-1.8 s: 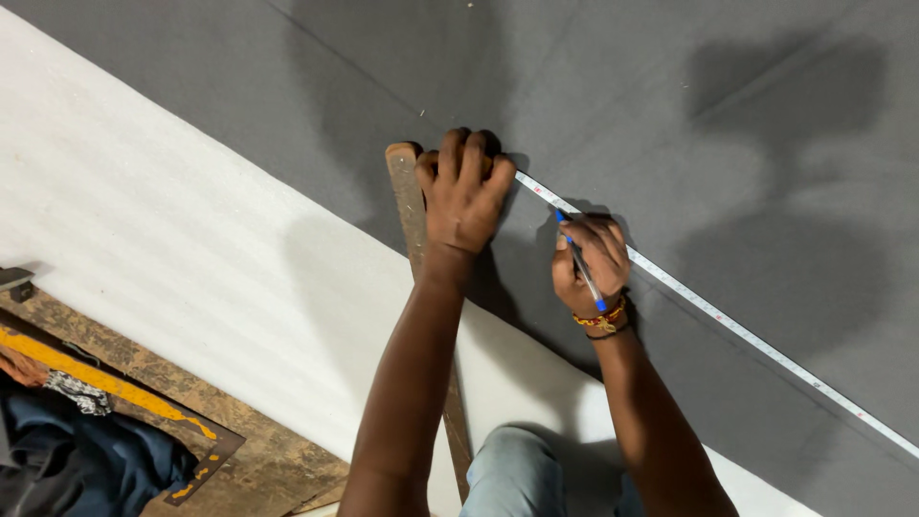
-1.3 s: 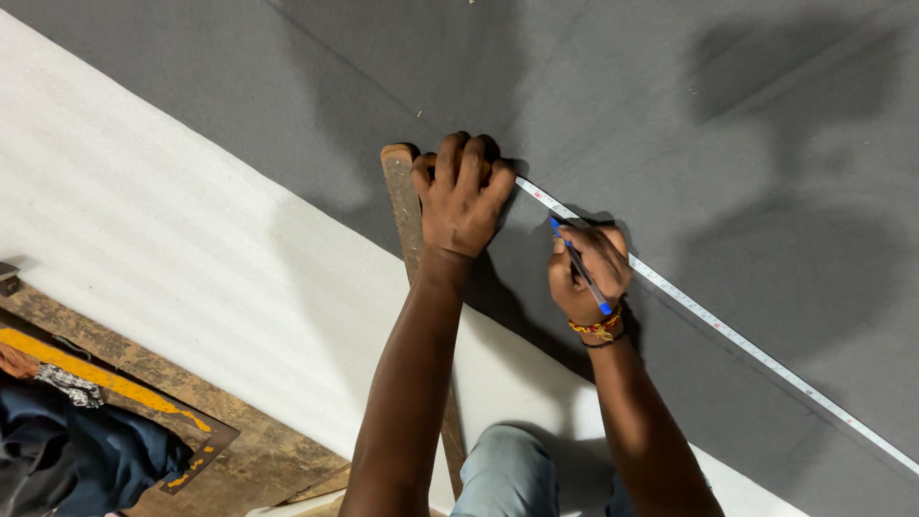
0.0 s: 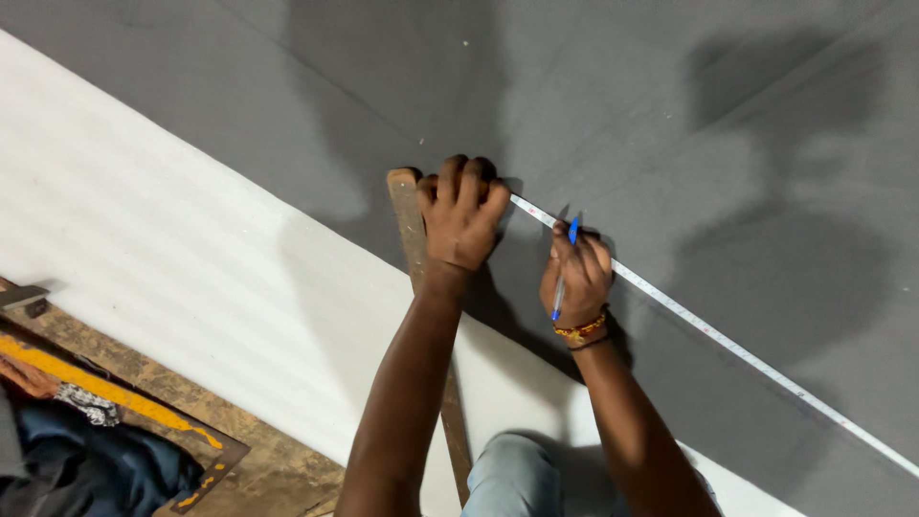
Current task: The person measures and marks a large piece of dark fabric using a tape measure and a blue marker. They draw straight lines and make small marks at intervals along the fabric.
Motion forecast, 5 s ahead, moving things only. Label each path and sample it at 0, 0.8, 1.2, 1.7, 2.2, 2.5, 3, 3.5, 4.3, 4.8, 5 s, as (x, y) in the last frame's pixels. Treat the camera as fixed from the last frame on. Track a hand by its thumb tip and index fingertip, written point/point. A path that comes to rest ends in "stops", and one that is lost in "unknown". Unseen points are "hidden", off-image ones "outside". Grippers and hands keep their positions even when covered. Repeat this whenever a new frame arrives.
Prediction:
yellow tape measure: (482, 187) (315, 80) (318, 81) (315, 82) (317, 83) (316, 82) (318, 82) (310, 73) outside stops
blue pen: (566, 269) (539, 266) (563, 263) (443, 186) (444, 187) (440, 180) (437, 172) (420, 171) (420, 177) (348, 128) (298, 81)
left hand: (494, 186)/(498, 181) (338, 82)/(340, 78) (345, 79)/(334, 81) (335, 78)/(329, 81) (340, 80)/(333, 87) (342, 77)/(330, 84) (344, 73)/(331, 83) (333, 74)/(338, 61) outside outside outside
right hand: (557, 233)/(556, 215) (539, 231)/(527, 218) (558, 228)/(556, 215) (432, 159)/(421, 146) (430, 161)/(419, 148) (430, 152)/(422, 137) (417, 155)/(417, 131) (413, 147)/(401, 126) (416, 146)/(404, 130) (331, 100)/(327, 85) (288, 55)/(271, 37)

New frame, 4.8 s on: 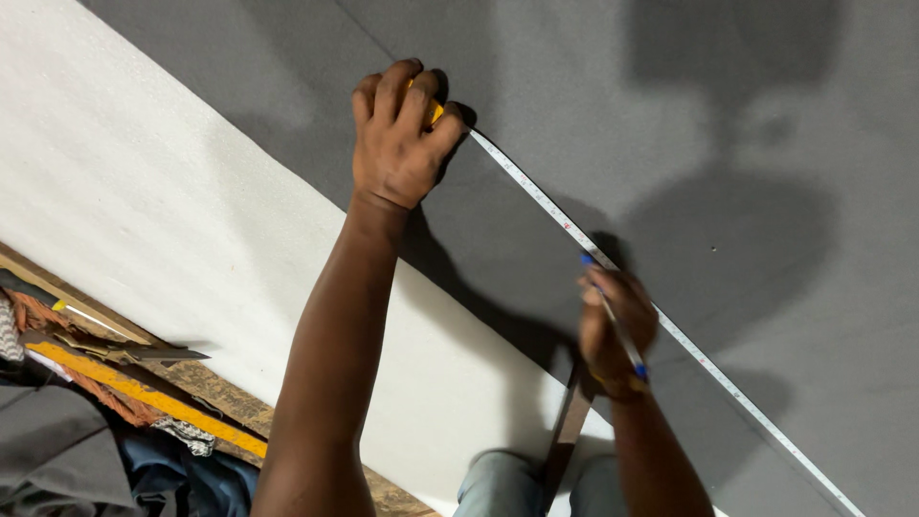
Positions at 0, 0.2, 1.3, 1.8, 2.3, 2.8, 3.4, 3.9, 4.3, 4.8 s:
yellow tape measure: (428, 106) (428, 106) (427, 106) (428, 105) (421, 97) outside outside outside stops
blue pen: (615, 317) (584, 274) (576, 267) (593, 272) (548, 258) (537, 251) (549, 243) (465, 160) (470, 165) (468, 171)
left hand: (452, 104)/(450, 113) (453, 102)/(452, 108) (450, 111)/(446, 115) (448, 104)/(448, 110) (459, 103)/(456, 91) outside outside outside outside outside
right hand: (593, 281)/(591, 266) (568, 238)/(561, 224) (562, 223)/(554, 210) (579, 238)/(586, 215) (546, 208)/(533, 191) (525, 192)/(530, 182) (534, 199)/(535, 191) (453, 127)/(451, 117) (461, 133)/(454, 124) (451, 134)/(444, 130)

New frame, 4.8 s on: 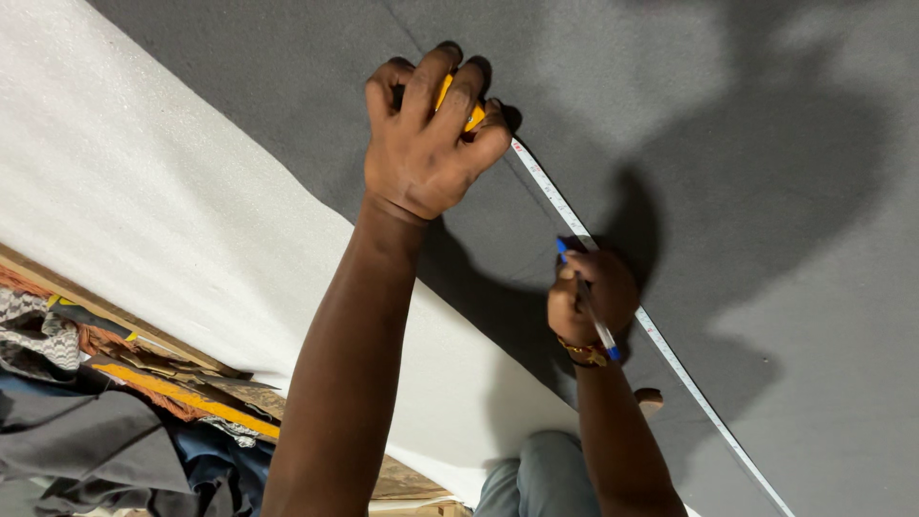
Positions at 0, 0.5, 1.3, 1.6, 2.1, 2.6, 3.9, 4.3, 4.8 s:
yellow tape measure: (461, 105) (462, 108) (463, 98) outside outside outside outside outside outside
blue pen: (587, 299) (587, 302) (571, 288) (566, 288) (559, 278) (593, 289) (489, 162) (512, 164) (461, 134)
left hand: (490, 101)/(486, 115) (490, 101)/(486, 120) (500, 108)/(510, 92) outside outside outside outside outside outside
right hand: (573, 257)/(566, 250) (577, 249)/(575, 246) (567, 228)/(560, 211) (565, 235)/(558, 212) (559, 220)/(550, 210) (592, 240)/(602, 214) (476, 98)/(474, 80) (501, 122)/(511, 88) (465, 83)/(445, 50)

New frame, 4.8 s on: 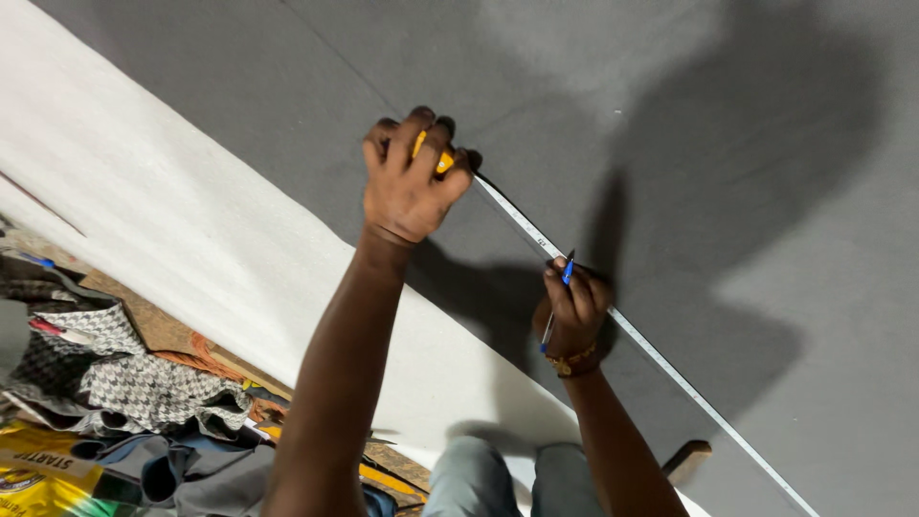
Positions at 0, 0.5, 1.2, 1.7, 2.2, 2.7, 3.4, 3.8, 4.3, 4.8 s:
yellow tape measure: (434, 152) (420, 132) (306, 29) (306, 33) (306, 33) (306, 33) (303, 31) (307, 33) outside outside
blue pen: (557, 303) (547, 304) (546, 296) (571, 307) (473, 236) (468, 223) (460, 225) (455, 217) (433, 205) (428, 193)
left hand: (463, 160)/(459, 161) (443, 146)/(443, 119) (340, 36)/(341, 35) (341, 41)/(340, 39) (339, 37)/(339, 41) (338, 33)/(337, 38) (343, 33)/(334, 46) (346, 41)/(344, 37) outside outside
right hand: (556, 269)/(545, 255) (540, 246)/(538, 245) (541, 251)/(536, 250) (571, 273)/(565, 265) (457, 192)/(457, 179) (455, 176)/(455, 167) (445, 178)/(444, 171) (450, 178)/(447, 157) (423, 144)/(411, 122) (412, 134)/(407, 110)

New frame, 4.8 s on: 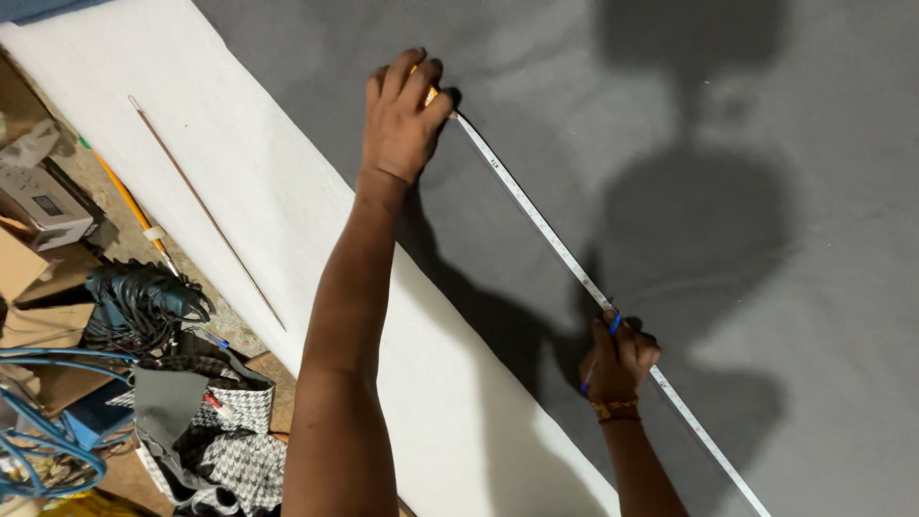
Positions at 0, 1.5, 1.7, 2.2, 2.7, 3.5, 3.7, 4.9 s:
blue pen: (602, 350) (595, 341) (600, 346) (579, 317) (544, 264) (537, 266) (554, 268) (539, 252)
left hand: (453, 97)/(456, 90) (444, 99)/(446, 102) (443, 102)/(445, 102) (435, 107)/(445, 102) (434, 105)/(444, 107) (437, 102)/(443, 106) (440, 100)/(444, 105) (456, 88)/(462, 77)
right hand: (589, 305)/(589, 289) (581, 307)/(581, 303) (584, 316)/(589, 307) (560, 277)/(564, 262) (535, 228)/(532, 223) (530, 228)/(526, 222) (538, 232)/(542, 219) (534, 204)/(528, 190)

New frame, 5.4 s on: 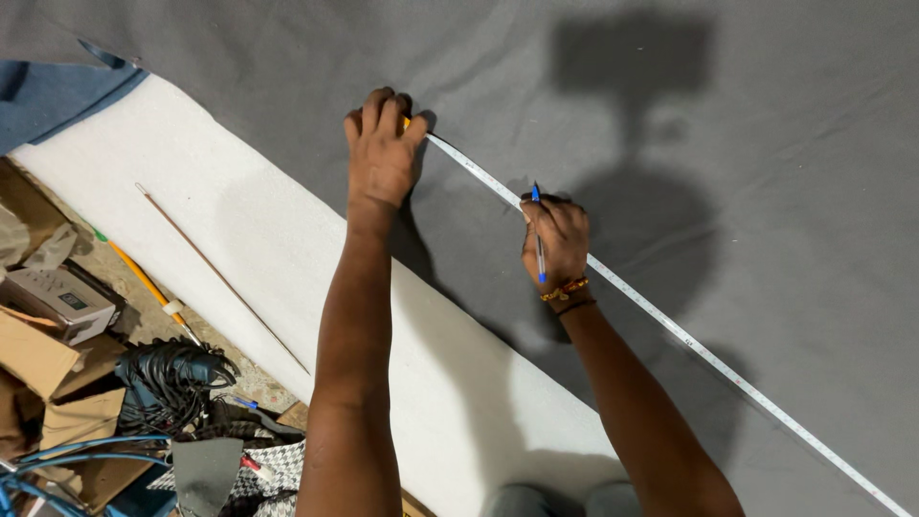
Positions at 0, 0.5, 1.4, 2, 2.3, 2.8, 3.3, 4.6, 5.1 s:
yellow tape measure: (402, 124) (401, 127) (398, 140) (399, 131) (398, 137) (411, 126) hidden (346, 47) (352, 55)
blue pen: (538, 234) (540, 236) (625, 255) (625, 245) (547, 199) (544, 198) (553, 191) (563, 197) (563, 192)
left hand: (415, 116)/(435, 101) (425, 116)/(430, 109) (420, 137)/(417, 136) (422, 125)/(420, 124) (428, 134)/(429, 127) (439, 106)/(438, 90) unknown
right hand: (519, 194)/(511, 179) (523, 198)/(515, 185) (596, 231)/(612, 215) (596, 221)/(611, 200) (515, 176)/(555, 143) (511, 181)/(536, 147) (518, 176)/(542, 148) (530, 170)/(558, 148) (530, 166)/(558, 142)

